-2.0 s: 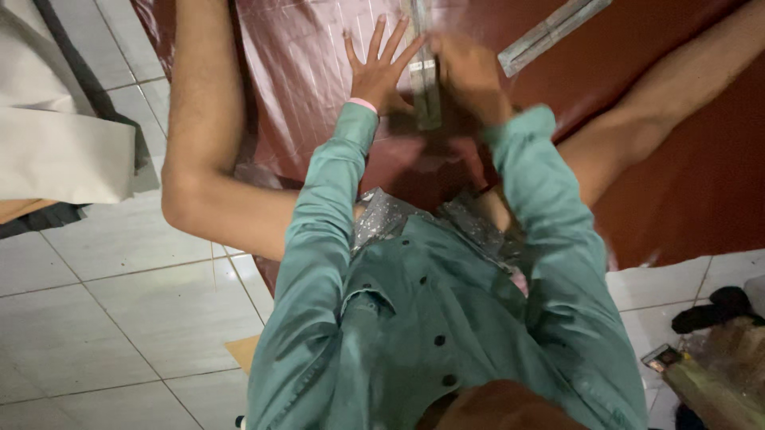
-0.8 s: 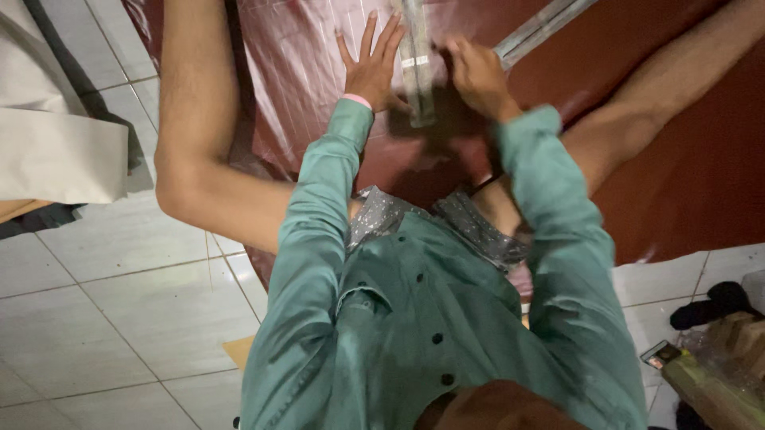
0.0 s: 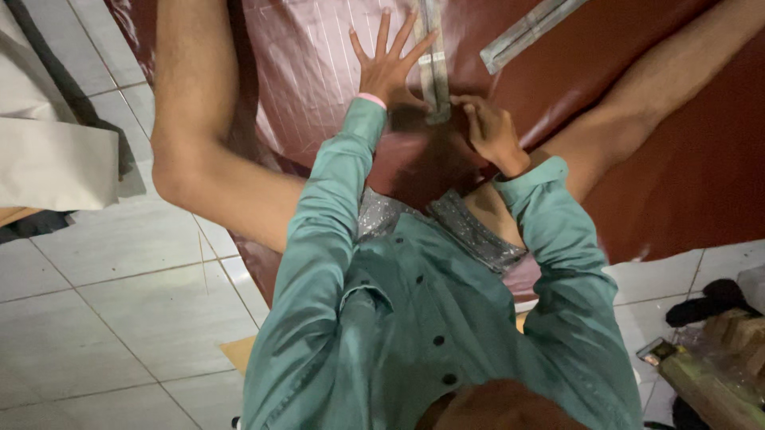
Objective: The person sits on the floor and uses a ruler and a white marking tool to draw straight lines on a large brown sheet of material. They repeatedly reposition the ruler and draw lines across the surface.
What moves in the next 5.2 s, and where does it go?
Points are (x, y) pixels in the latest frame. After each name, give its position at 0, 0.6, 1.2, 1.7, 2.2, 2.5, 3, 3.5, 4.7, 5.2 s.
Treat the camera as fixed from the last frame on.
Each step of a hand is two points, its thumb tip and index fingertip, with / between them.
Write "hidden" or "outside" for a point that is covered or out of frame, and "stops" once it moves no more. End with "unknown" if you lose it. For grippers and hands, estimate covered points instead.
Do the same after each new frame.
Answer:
long metal ruler template: (433, 56) (434, 56) (435, 54) (435, 55) (435, 56) (458, 52) (466, 50) stops
thin white marking tool: (455, 99) (457, 97) (457, 107) (458, 114) (473, 98) (483, 88) (495, 85) (499, 80) (499, 82) (484, 115)
left hand: (424, 114)/(437, 32) (425, 116)/(438, 32) (423, 111)/(438, 28) (425, 116)/(439, 30) (424, 111)/(419, 18) (445, 113)/(463, 24) (453, 107)/(468, 19) stops
right hand: (467, 107)/(457, 100) (469, 100)/(460, 92) (456, 23)/(452, 13) (473, 129)/(460, 112) (451, 90)/(444, 74) (491, 98)/(480, 88) (513, 87)/(501, 83) (516, 82)/(502, 80) (514, 91)/(500, 81) (499, 117)/(486, 106)

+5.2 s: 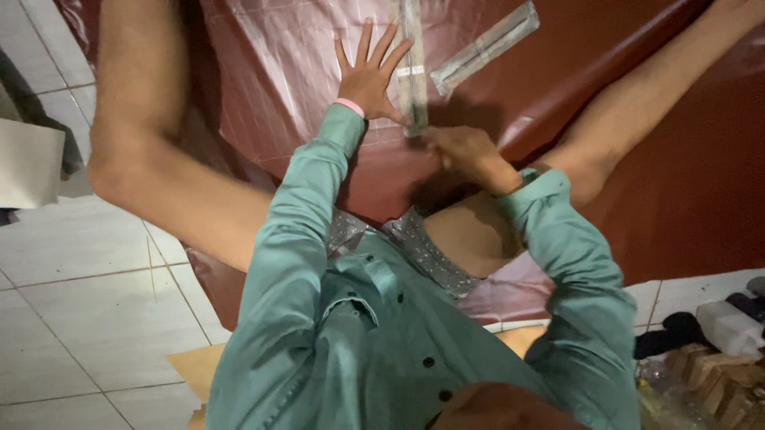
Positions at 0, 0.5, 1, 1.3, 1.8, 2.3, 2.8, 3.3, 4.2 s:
long metal ruler template: (411, 70) (438, 62) (438, 66) (439, 64) (438, 64) (439, 64) (438, 63) (424, 48) (307, 18)
short metal ruler template: (484, 48) (484, 48) (484, 48) (484, 48) (484, 48) (484, 48) (484, 48) (514, 47) (463, 33)
thin white marking tool: (426, 135) (461, 96) (460, 98) (462, 94) (451, 119) (443, 140) hidden hidden hidden
left hand: (401, 128)/(408, 39) (429, 121)/(440, 34) (431, 123)/(442, 34) (431, 125)/(443, 35) (427, 122)/(443, 36) (427, 123)/(440, 37) (429, 127)/(423, 26) (412, 125)/(442, 55) (449, 89)/(441, 30)
right hand: (440, 138)/(428, 127) (483, 101)/(468, 98) (482, 96)/(470, 92) (483, 93)/(471, 90) (484, 7)/outside (472, 151)/(448, 137) (469, 39)/(457, 25) (501, 87)/(486, 88) (478, 111)/(490, 61)

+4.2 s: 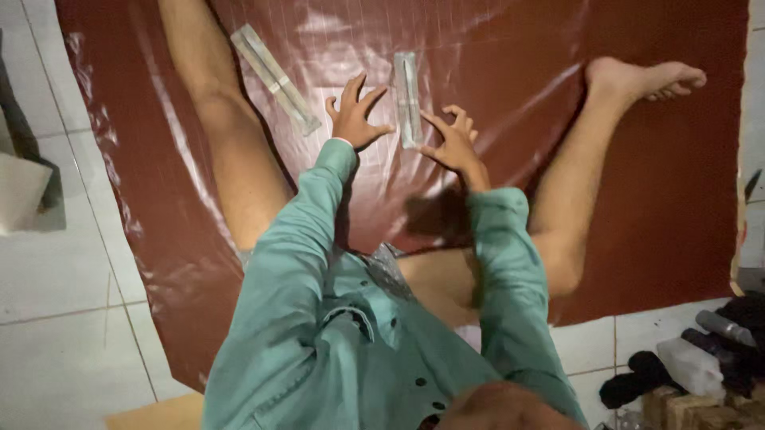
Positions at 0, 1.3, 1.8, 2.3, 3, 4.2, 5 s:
short metal ruler template: (408, 99) (401, 70) (399, 59) (392, 48) (394, 48) (428, 58) (427, 54)
thin white marking tool: hidden hidden hidden (435, 55) (409, 140) (452, 113) (453, 108)
left hand: (392, 135)/(382, 90) (396, 133)/(391, 85) (398, 139)/(391, 84) (399, 140)/(406, 76) (398, 139)/(405, 73) (421, 136)/(430, 84) (424, 135)/(431, 83)
right hand: (418, 153)/(424, 114) (414, 147)/(421, 117) (413, 146)/(421, 116) (446, 62)/(437, 62) (429, 153)/(416, 140) (466, 114)/(457, 113) (467, 108)/(458, 109)

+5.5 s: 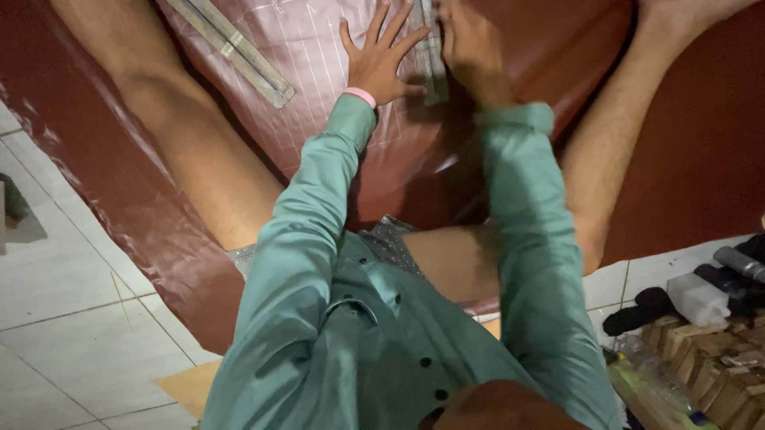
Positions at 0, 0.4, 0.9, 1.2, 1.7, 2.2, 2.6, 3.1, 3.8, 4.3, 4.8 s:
short metal ruler template: (430, 44) (429, 44) (430, 46) (440, 46) (475, 42) (462, 26) (454, 31) (460, 25) (462, 26) (455, 20) (455, 18)
thin white marking tool: (448, 87) (439, 103) hidden hidden hidden hidden hidden hidden hidden hidden hidden
left hand: (422, 98)/(428, 30) (420, 100)/(426, 31) (426, 101)/(411, 9) (432, 102)/(422, 13) (333, 194)/(320, 154) (274, 270)/(243, 258) (273, 282)/(239, 273) (252, 262)/(229, 268) (444, 70)/(429, 1) (444, 78)/(438, 1) (447, 80)/(440, 3)
right hand: (448, 17)/(443, 9) (464, 115)/(442, 102) (449, 17)/(436, 5) (477, 110)/(468, 106) (481, 102)/(503, 59) (457, 95)/(481, 52) (453, 95)/(473, 44) (463, 71)/(481, 24) (477, 92)/(482, 32) (467, 91)/(474, 33) (469, 93)/(473, 36)

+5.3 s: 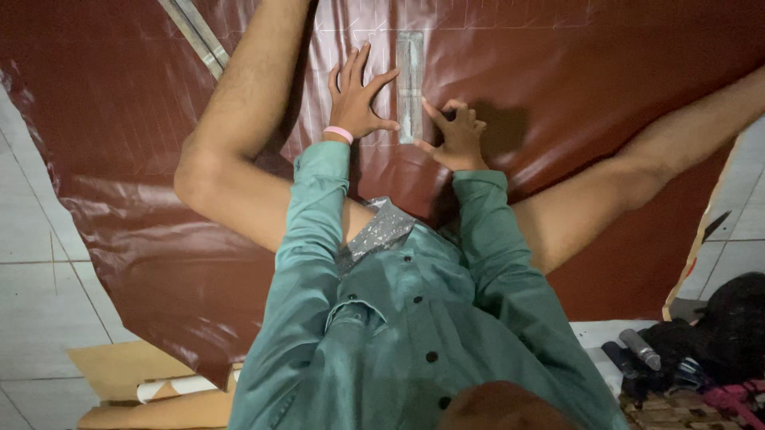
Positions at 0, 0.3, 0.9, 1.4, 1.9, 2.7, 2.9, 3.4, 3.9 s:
short metal ruler template: (410, 87) (410, 88) (410, 85) (408, 87) (411, 88) (435, 87) stops
thin white marking tool: hidden hidden (424, 37) (416, 143) (433, 134) (464, 118) (464, 115) (471, 78) (451, 146)
left hand: (397, 136)/(397, 73) (396, 137)/(398, 75) (396, 138)/(408, 63) (395, 137)/(407, 63) (398, 138)/(400, 60) (423, 140)/(443, 73) stops
right hand: (416, 148)/(425, 103) (423, 121)/(442, 90) (436, 63)/(431, 45) (436, 162)/(418, 145) (424, 118)/(421, 107) (485, 119)/(471, 113) (486, 118)/(473, 112) (487, 88)/(477, 78) (453, 157)/(449, 142)

